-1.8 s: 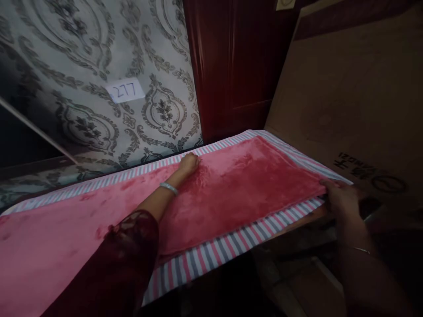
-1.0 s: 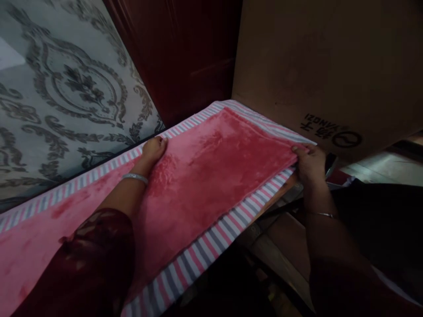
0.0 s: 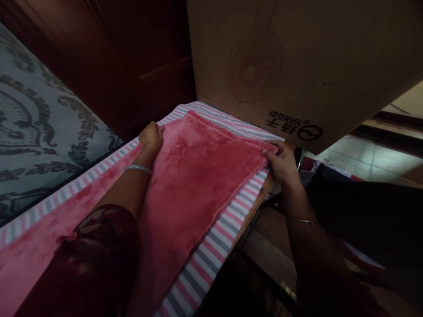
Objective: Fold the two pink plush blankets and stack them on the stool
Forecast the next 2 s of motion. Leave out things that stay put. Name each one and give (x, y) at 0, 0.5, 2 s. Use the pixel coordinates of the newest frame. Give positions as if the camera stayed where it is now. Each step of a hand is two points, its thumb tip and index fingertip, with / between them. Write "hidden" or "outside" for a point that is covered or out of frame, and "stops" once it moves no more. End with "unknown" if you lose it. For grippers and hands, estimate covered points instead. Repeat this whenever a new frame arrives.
pink plush blanket: (151, 216) (159, 201) (82, 306)
left hand: (163, 130)/(160, 131) (185, 120)/(180, 124) (20, 247)/(26, 255)

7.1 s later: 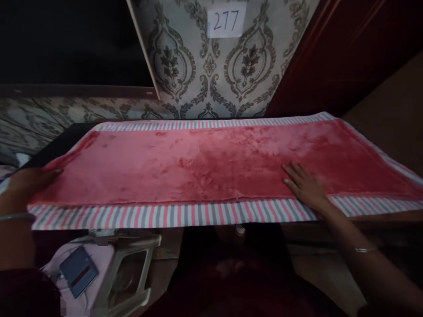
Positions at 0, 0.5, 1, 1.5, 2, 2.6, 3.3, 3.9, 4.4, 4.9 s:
pink plush blanket: (215, 165) (205, 169) (231, 163) (264, 160) (258, 160) (262, 160) (258, 161) (252, 164) (250, 161) (254, 161)
right hand: (285, 178)/(282, 167) (292, 176)/(287, 165) (258, 168)/(252, 161) (212, 151)/(210, 147) (187, 141)/(192, 134) (195, 141)/(196, 127) (179, 151)/(187, 134) (184, 153)/(188, 140) (187, 142)/(191, 133) (188, 141)/(192, 132)

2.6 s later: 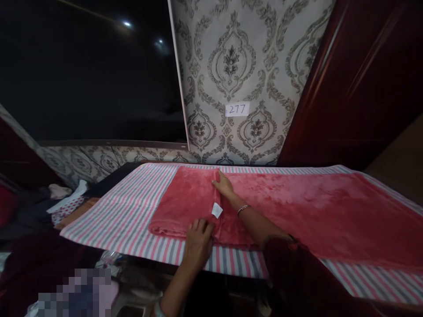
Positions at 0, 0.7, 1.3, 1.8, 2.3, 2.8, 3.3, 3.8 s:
pink plush blanket: (278, 207) (272, 208) (268, 210) (267, 207) (271, 208) (273, 208) (275, 207) (245, 202)
left hand: (207, 234)/(214, 226) (192, 213)/(195, 201) (185, 207)/(181, 197) (197, 179)/(193, 173) (197, 178)/(192, 172) (186, 205)/(182, 192) (187, 199)/(184, 188) (234, 190)/(232, 180)
right hand: (215, 182)/(217, 171) (201, 190)/(209, 176) (205, 192)/(209, 181) (208, 183)/(212, 175) (209, 182)/(213, 175) (199, 216)/(204, 197) (235, 207)/(233, 193) outside

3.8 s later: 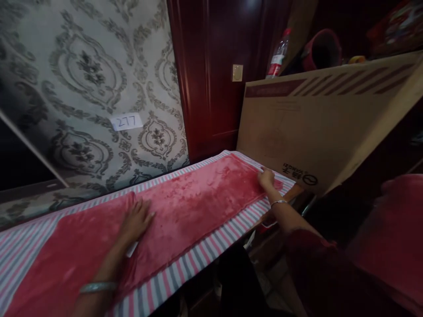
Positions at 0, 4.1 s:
pink plush blanket: (165, 220) (153, 236)
left hand: (149, 214)/(147, 204) (173, 187)/(163, 181)
right hand: (258, 173)/(260, 168) (181, 242)/(170, 235)

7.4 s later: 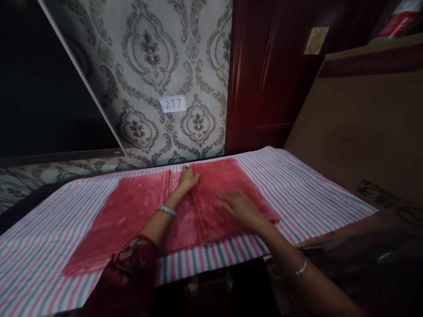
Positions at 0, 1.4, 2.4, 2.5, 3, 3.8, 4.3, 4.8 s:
left hand: (198, 177)/(192, 166) (212, 184)/(203, 174) (173, 223)/(166, 207) (171, 231)/(165, 217) (162, 237)/(170, 227) (165, 217)/(169, 209) (163, 224)/(173, 216) (196, 232)/(203, 215)

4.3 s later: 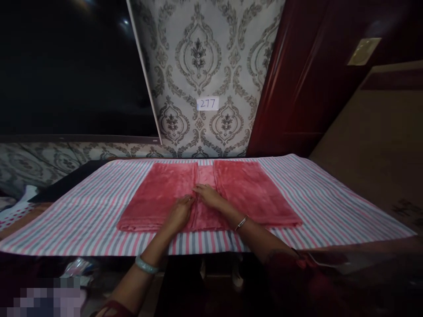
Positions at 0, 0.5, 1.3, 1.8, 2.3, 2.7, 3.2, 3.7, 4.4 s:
pink plush blanket: (206, 194) (206, 192) (207, 195) (192, 192) (176, 200) (172, 192) (174, 198) (176, 199) (173, 187)
left hand: (190, 205)/(198, 201) (222, 216)/(229, 203) (235, 232)/(239, 215) (181, 169)/(189, 174) unknown
right hand: (203, 193)/(193, 188) (290, 194)/(290, 188) (284, 203)/(283, 197) (201, 164)/(198, 147) (143, 230)/(135, 212) (142, 217)/(134, 210) (147, 231)/(141, 215) (143, 240)/(135, 217) (170, 184)/(158, 155)

